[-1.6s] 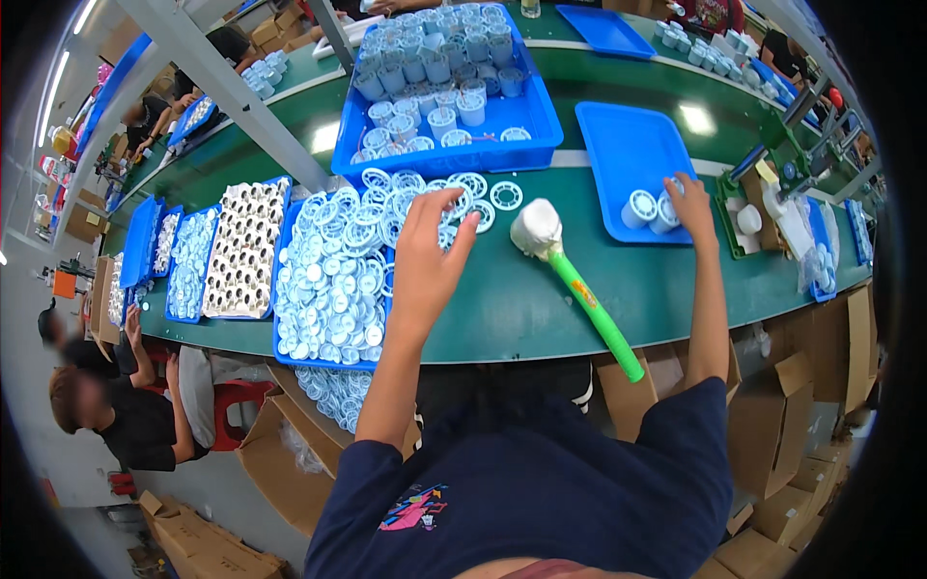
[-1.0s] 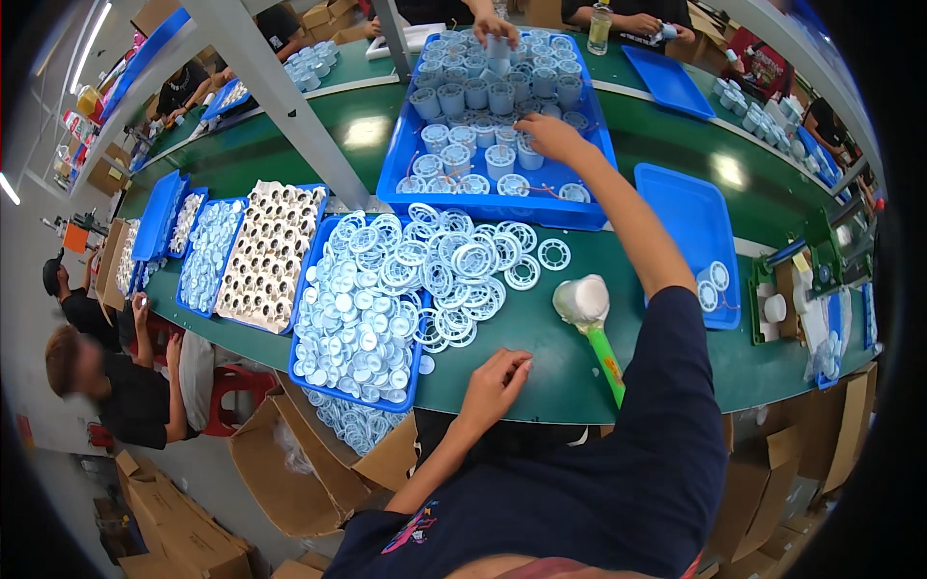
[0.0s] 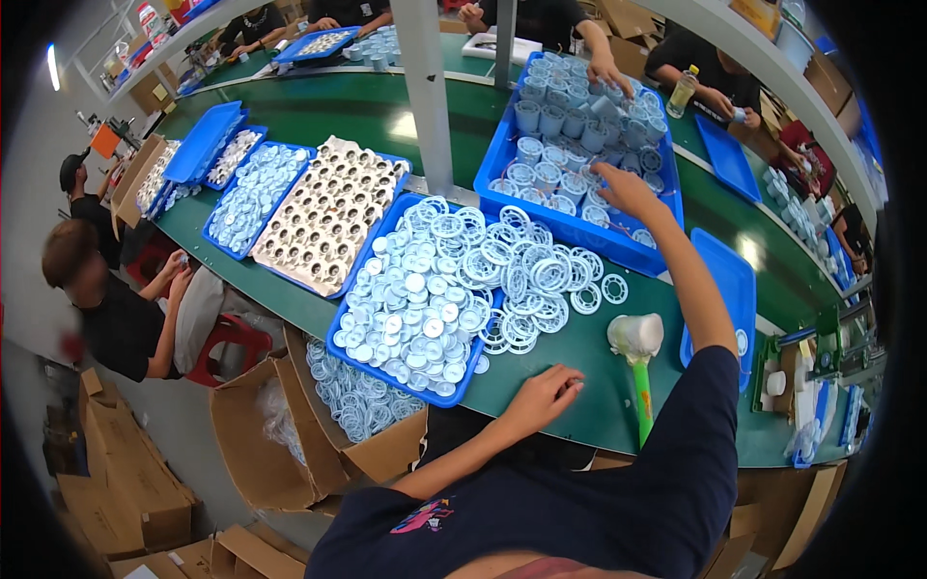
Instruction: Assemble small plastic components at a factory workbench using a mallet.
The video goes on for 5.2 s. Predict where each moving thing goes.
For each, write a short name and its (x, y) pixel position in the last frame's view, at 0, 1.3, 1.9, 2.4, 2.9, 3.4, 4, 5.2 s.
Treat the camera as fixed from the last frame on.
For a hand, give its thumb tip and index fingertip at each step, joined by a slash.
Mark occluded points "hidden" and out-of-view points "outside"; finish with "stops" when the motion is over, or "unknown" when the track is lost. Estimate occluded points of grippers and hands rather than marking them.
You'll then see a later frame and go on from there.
light blue cylindrical housing with wire: hidden hidden (578, 264) (548, 368) (558, 364) (551, 378) (543, 396) hidden
light blue cylindrical housing with wire: hidden hidden (601, 301) (572, 390) (586, 397) stops
light blue cylindrical housing with wire: hidden hidden (601, 243) (570, 336) stops
left hand: (578, 387)/(578, 378) (578, 382)/(579, 373) (552, 382)/(551, 365) (557, 397)/(544, 347) (549, 391)/(554, 361) (556, 397)/(566, 364) (549, 410)/(556, 370) (549, 409)/(538, 374)
right hand: (603, 194)/(589, 167) (609, 198)/(594, 178) (622, 287)/(599, 259) (582, 377)/(559, 355) (510, 392)/(499, 372) (481, 359)/(485, 349) (559, 397)/(562, 379) (495, 345)/(485, 329)

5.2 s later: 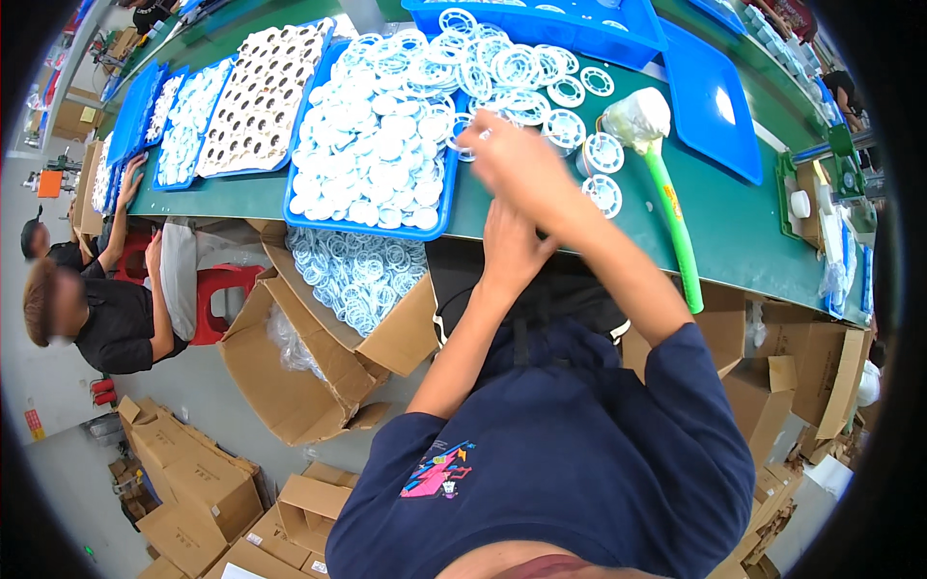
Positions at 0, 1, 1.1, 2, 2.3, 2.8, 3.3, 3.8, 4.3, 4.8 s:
green-handled mallet with wrapped white head: (658, 177) (658, 177) (658, 177) (658, 177) (658, 177) (658, 177) (658, 177) (662, 172) (640, 196) (641, 209)
slotted light blue plastic ring: (466, 136) (630, 227) (631, 229) (553, 223) (553, 221) (553, 216) (553, 214) (552, 215) (551, 214) (558, 203)
right hand: (481, 162)/(464, 145) (621, 255)/(633, 228) (621, 253)/(635, 222) (542, 250)/(562, 202) (542, 248)/(561, 201) (543, 243)/(559, 194) (543, 236)/(563, 189) (662, 203)/(682, 188) (650, 242)/(659, 220) (666, 249)/(674, 225)

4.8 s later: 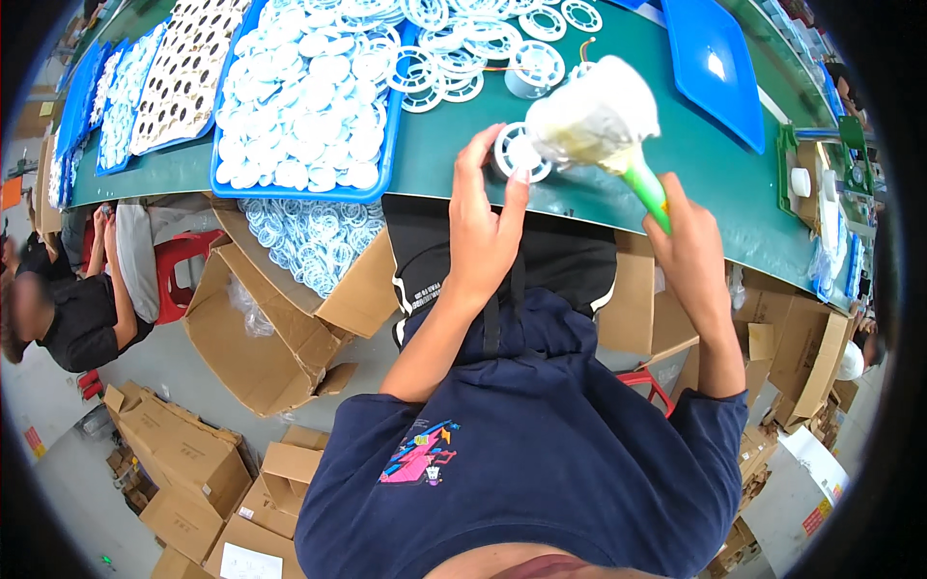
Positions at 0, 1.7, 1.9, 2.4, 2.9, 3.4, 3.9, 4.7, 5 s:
green-handled mallet with wrapped white head: (626, 162) (574, 113) (645, 133) (704, 180) (722, 195) stops
light blue cylindrical housing with wire: (520, 155) (510, 145) (504, 161) (711, 63) stops
light blue cylindrical housing with wire: (588, 141) (588, 141) (588, 141) (588, 141) (588, 141) (535, 150) (530, 161) stops
small white plastic disc: (523, 152) hidden (505, 155) hidden hidden hidden hidden hidden hidden
slotted light blue plastic ring: (523, 152) (509, 143) (505, 155) hidden hidden hidden hidden hidden hidden
small white plastic disc: hidden hidden hidden hidden hidden hidden (548, 111) (532, 158) (532, 157)
slotted light blue plastic ring: hidden hidden hidden hidden hidden hidden hidden (479, 33) (544, 53)
left hand: (528, 176)/(503, 131) (519, 163)/(465, 101) (525, 185)/(487, 130) (709, 87)/(701, 39) (589, 175)/(572, 111) (536, 186)/(514, 125) (533, 188)/(523, 139) (544, 181)/(506, 134) (544, 184)/(505, 138)
right hand: (654, 211)/(665, 184) (625, 132)/(618, 94) (665, 179)/(667, 144) (712, 207)/(719, 177) (623, 162)/(616, 137) (390, 154)/(362, 145) (553, 108)/(541, 94) (483, 43)/(484, 25) (543, 77)/(557, 61)

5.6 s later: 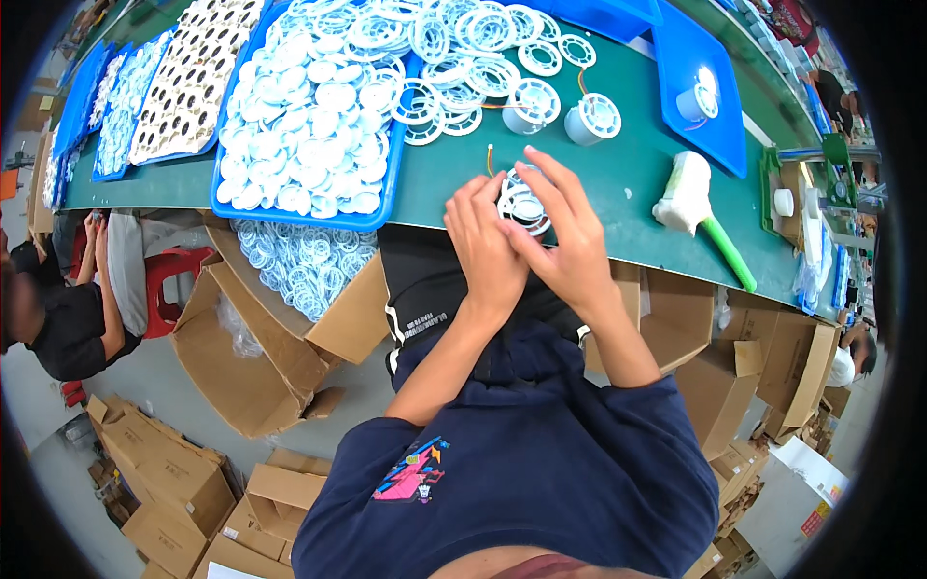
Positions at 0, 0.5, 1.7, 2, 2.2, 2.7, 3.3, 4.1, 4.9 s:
green-handled mallet with wrapped white head: (707, 223) (707, 223) (707, 223) (707, 223) (707, 223) (707, 223) (707, 223) (707, 223) (680, 225)
light blue cylindrical housing with wire: (524, 210) (524, 210) (528, 203) (526, 204) (528, 199) (530, 202) (529, 201) (530, 191) (578, 186)
small white plastic disc: hidden hidden (525, 203) (525, 204) (527, 200) (518, 203) (527, 200) (530, 188) (577, 183)
slotted light blue plastic ring: (523, 195) (523, 203) (525, 200) (524, 201) (527, 197) (520, 200) (527, 198) (530, 188) (577, 183)
left hand: (531, 214)/(499, 176) (528, 213)/(499, 173) (537, 217)/(497, 174) (533, 218)/(494, 176) (535, 214)/(498, 174) (530, 218)/(491, 179) (527, 215)/(497, 174) (547, 215)/(511, 164) (578, 207)/(571, 150)
right hand: (509, 216)/(525, 167) (530, 240)/(512, 182) (513, 241)/(519, 166) (516, 241)/(515, 170) (514, 237)/(514, 162) (509, 240)/(518, 166) (517, 232)/(531, 169) (607, 201)/(617, 157) (666, 227)/(663, 219)

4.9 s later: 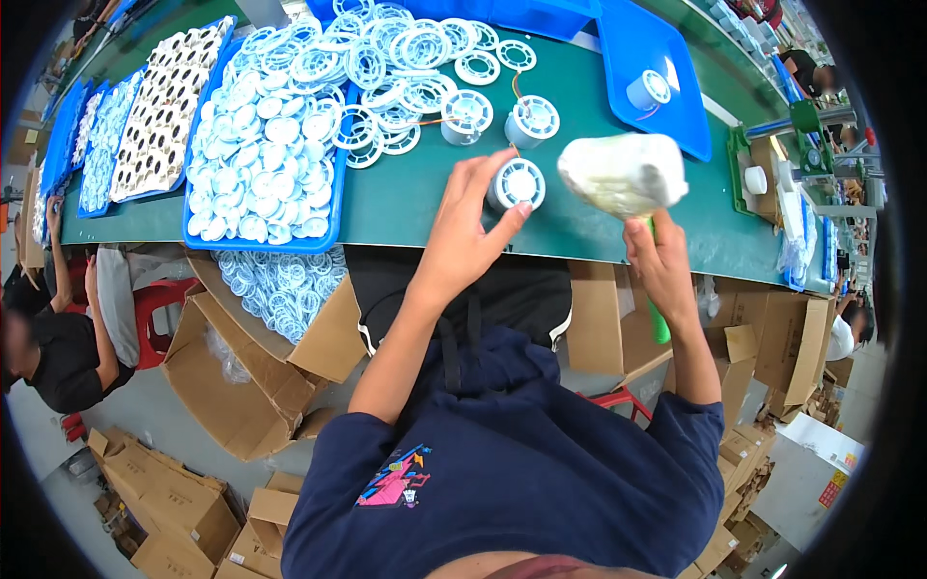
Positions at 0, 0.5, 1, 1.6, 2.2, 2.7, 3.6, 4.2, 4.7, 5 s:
green-handled mallet with wrapped white head: (637, 214) (629, 210) (624, 177) (676, 218) (688, 219) stops
light blue cylindrical housing with wire: (516, 187) (533, 203) (536, 209) (643, 126) (665, 66) stops
light blue cylindrical housing with wire: (532, 122) (532, 122) (532, 122) (532, 122) (532, 122) (519, 194) (437, 203) (434, 187) stops
small white plastic disc: (520, 184) (535, 201) (536, 206) (644, 125) hidden hidden hidden hidden hidden hidden
slotted light blue plastic ring: (520, 184) (535, 201) (536, 206) (644, 125) hidden hidden hidden hidden hidden hidden
small white plastic disc: hidden hidden hidden hidden hidden hidden hidden (457, 157) (439, 181) (441, 185)
left hand: (524, 208)/(512, 151) (543, 223)/(513, 154) (532, 230)/(506, 151) (651, 149)/(638, 105) (543, 177)/(502, 130) (534, 210)/(507, 161) (449, 217)/(426, 182) (457, 204)/(417, 158) (459, 207)/(420, 165) (460, 211)/(425, 169)
right hand: (622, 217)/(620, 210) (619, 216)/(618, 215) (614, 196)/(612, 177) (672, 225)/(686, 190) (682, 215)/(685, 195) (538, 176)/(528, 164) (317, 133)/(313, 127) (454, 178)/(453, 151) (486, 87)/(483, 65) (478, 81)/(488, 67)

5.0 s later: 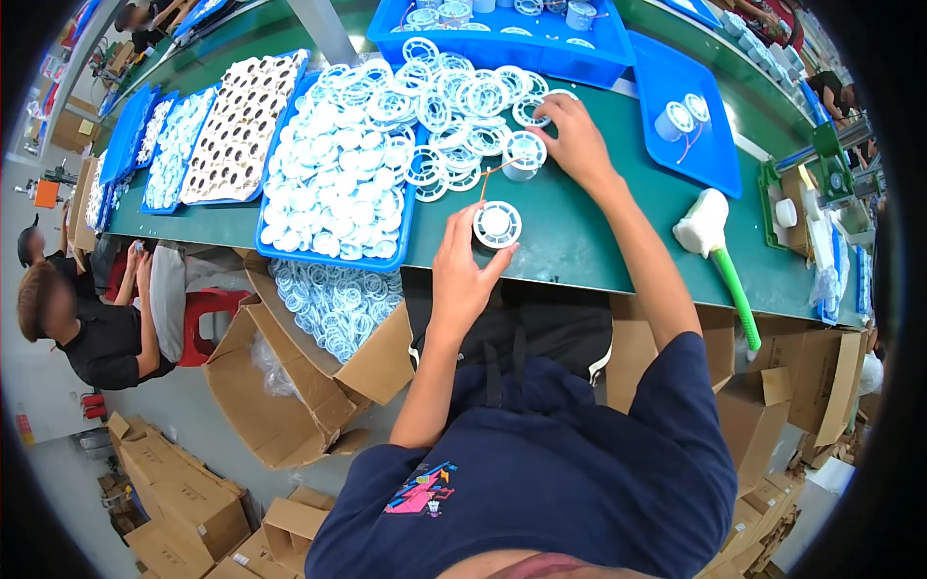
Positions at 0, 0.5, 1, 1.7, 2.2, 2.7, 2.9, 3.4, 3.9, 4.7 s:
green-handled mallet with wrapped white head: (718, 258) (718, 258) (718, 258) (718, 253) (705, 248) (660, 241) (650, 233) (657, 241) (667, 229) (661, 204)
light blue cylindrical housing with wire: (495, 226) (538, 234) (537, 236) (541, 233) (562, 228) (556, 222) (554, 224) (557, 223) (562, 225) (569, 231)
small white plastic disc: (497, 223) (539, 231) (539, 232) (541, 230) (564, 224) (557, 219) (555, 221) (560, 220) (564, 223) (572, 229)
slotted light blue plastic ring: (532, 111) (541, 229) (539, 231) (541, 230) (567, 224) (559, 219) (557, 221) (561, 219) (565, 222) (572, 227)
left hand: (513, 248)/(483, 208) (541, 258)/(525, 209) (539, 260)/(528, 207) (558, 251)/(520, 207) (572, 255)/(559, 200) (557, 235)/(539, 191) (554, 236)/(530, 195) (564, 242)/(535, 182) (562, 249)/(539, 178) (559, 245)/(549, 204)
right hand: (530, 131)/(539, 117) (546, 263)/(544, 204) (548, 262)/(538, 211) (712, 220)/(720, 191) (698, 254)/(692, 250) (653, 250)/(647, 250) (642, 242)/(642, 240) (645, 247)/(638, 240) (651, 240)/(647, 226) (651, 211)/(657, 183)

